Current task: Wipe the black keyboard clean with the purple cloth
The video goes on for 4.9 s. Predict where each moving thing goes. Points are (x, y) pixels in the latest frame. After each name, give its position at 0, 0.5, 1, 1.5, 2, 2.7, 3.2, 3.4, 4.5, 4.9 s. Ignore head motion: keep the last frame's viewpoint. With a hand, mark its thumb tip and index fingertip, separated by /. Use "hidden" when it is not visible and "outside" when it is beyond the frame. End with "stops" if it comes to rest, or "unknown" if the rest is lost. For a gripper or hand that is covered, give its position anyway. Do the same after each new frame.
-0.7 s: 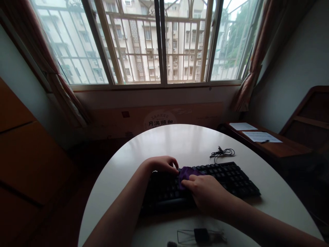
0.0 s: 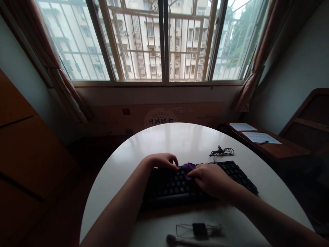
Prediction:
purple cloth: (189, 169) (186, 169) (186, 169) (186, 169) (186, 169) (202, 151) (190, 169) stops
right hand: (195, 178)/(187, 177) (190, 180)/(184, 179) (189, 177)/(184, 178) (189, 178)/(185, 180) (190, 178)/(185, 180) (202, 154)/(197, 153) (196, 179)/(190, 179) (194, 178)/(188, 179) (193, 176)/(188, 178) (195, 172)/(190, 174)

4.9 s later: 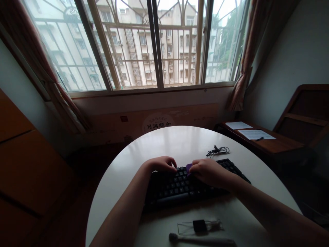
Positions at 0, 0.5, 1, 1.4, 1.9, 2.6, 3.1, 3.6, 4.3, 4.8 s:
purple cloth: (189, 168) (193, 168) (192, 168) (193, 169) (191, 168) (192, 167) (195, 166) (197, 166) (195, 167) (201, 157)
right hand: (193, 172)/(189, 174) (200, 173)/(194, 175) (197, 178)/(194, 179) (192, 172)/(197, 180) (194, 177)/(192, 178) (194, 175)/(194, 178) (200, 174)/(199, 175) (205, 178)/(198, 179) (200, 175)/(198, 178) (207, 157)/(205, 159)

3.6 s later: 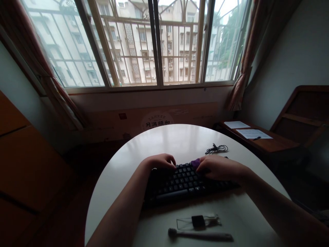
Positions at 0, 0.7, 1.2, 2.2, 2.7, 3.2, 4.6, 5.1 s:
purple cloth: (196, 163) (194, 165) (200, 154) (200, 159) (201, 157) (200, 160) (241, 156) (235, 140)
right hand: (204, 175)/(197, 176) (199, 172)/(197, 175) (206, 155)/(204, 157) (204, 172)/(202, 174) (203, 172)/(201, 174) (207, 171)/(205, 174) (239, 153)/(239, 153) (230, 141)/(228, 139)

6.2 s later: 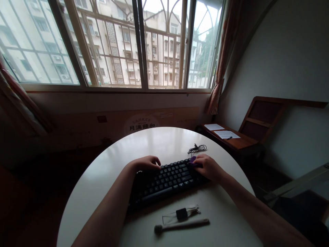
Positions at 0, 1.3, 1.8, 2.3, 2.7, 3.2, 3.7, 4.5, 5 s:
purple cloth: (193, 161) (192, 162) (202, 155) (197, 158) (194, 160) (195, 161) (197, 157) (197, 160) (217, 159)
right hand: (194, 166)/(192, 166) (194, 168)/(189, 168) (203, 155)/(200, 153) (198, 162)/(195, 159) (197, 166)/(192, 166) (197, 167)/(192, 166) (201, 160)/(197, 160) (199, 166)/(195, 166) (212, 151)/(210, 150)

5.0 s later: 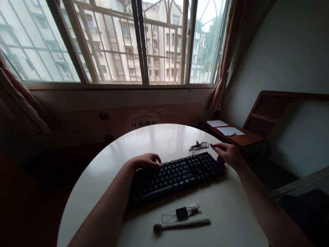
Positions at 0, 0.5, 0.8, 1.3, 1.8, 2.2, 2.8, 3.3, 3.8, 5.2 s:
purple cloth: (219, 157) (206, 156) (205, 156) (206, 157) (208, 155) (207, 156) (208, 156) (211, 155) (211, 156) hidden
right hand: (215, 149)/(212, 147) (206, 162)/(202, 162) (205, 160)/(201, 160) (205, 161)/(203, 161) (208, 158)/(205, 158) (208, 159)/(204, 159) (208, 160)/(205, 160) (212, 157)/(208, 158) (211, 160)/(207, 160) (215, 161)/(212, 162)

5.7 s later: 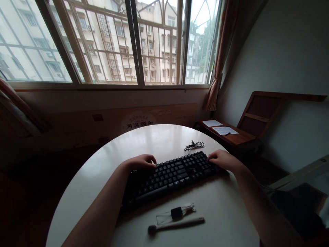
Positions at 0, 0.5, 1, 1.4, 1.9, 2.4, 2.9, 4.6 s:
purple cloth: hidden hidden hidden hidden hidden hidden (119, 192) (126, 180)
left hand: (157, 168)/(155, 166) (156, 168)/(155, 166) (153, 167)/(154, 165) (131, 162)/(133, 164) (136, 166)/(129, 173) (138, 170)/(131, 179) (139, 169)/(131, 178) (137, 170)/(132, 177)
right hand: (209, 160)/(206, 161) (207, 158)/(205, 159) (203, 158)/(201, 158) (195, 157)/(192, 155) (124, 185)/(120, 187) (123, 202)/(118, 204) (121, 201)/(120, 201) (131, 177)/(130, 184)

